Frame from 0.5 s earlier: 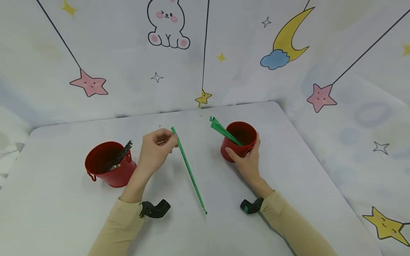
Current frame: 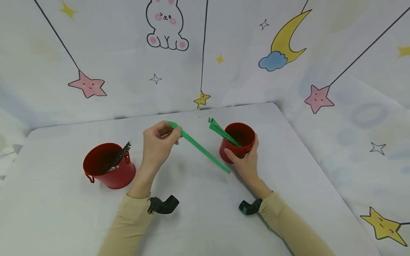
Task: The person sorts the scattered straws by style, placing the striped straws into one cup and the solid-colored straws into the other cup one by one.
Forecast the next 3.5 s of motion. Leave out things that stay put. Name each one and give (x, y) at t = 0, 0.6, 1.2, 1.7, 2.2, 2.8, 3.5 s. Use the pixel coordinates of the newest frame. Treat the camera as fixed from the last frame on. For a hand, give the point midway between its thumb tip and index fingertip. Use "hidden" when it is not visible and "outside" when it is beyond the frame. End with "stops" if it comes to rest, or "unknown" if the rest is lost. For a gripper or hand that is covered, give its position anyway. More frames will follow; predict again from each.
green straw: (200, 147) (201, 136) (202, 133) (207, 133) (210, 134) (230, 142) (230, 142)
left hand: (180, 130) (176, 124) (179, 125) (185, 127) (189, 128) (195, 130) unknown

